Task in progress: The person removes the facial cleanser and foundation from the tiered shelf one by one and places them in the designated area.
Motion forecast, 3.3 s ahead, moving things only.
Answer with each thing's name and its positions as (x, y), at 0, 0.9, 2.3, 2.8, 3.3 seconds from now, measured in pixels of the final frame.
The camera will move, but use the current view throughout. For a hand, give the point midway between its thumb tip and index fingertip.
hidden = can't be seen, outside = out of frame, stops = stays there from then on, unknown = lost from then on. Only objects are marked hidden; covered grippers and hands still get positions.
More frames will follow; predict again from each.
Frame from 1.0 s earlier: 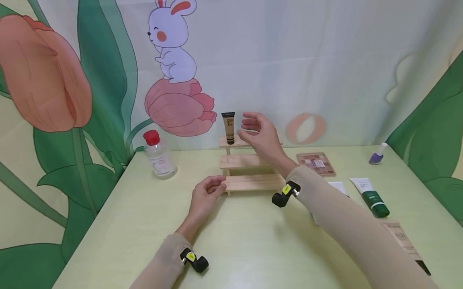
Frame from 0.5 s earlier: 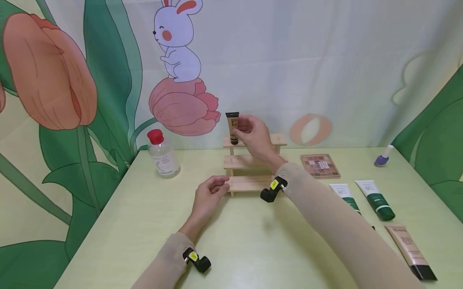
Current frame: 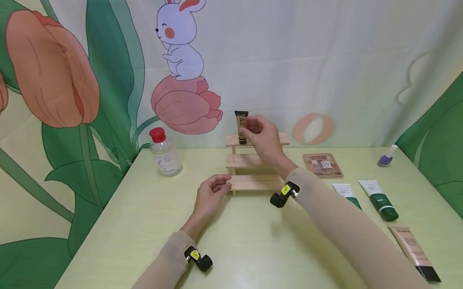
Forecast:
small beige foundation tube with black cap: (242, 127) (307, 135) (344, 239) (339, 260) (340, 259)
right hand: (240, 127) (301, 134) (333, 222) (327, 238) (328, 238)

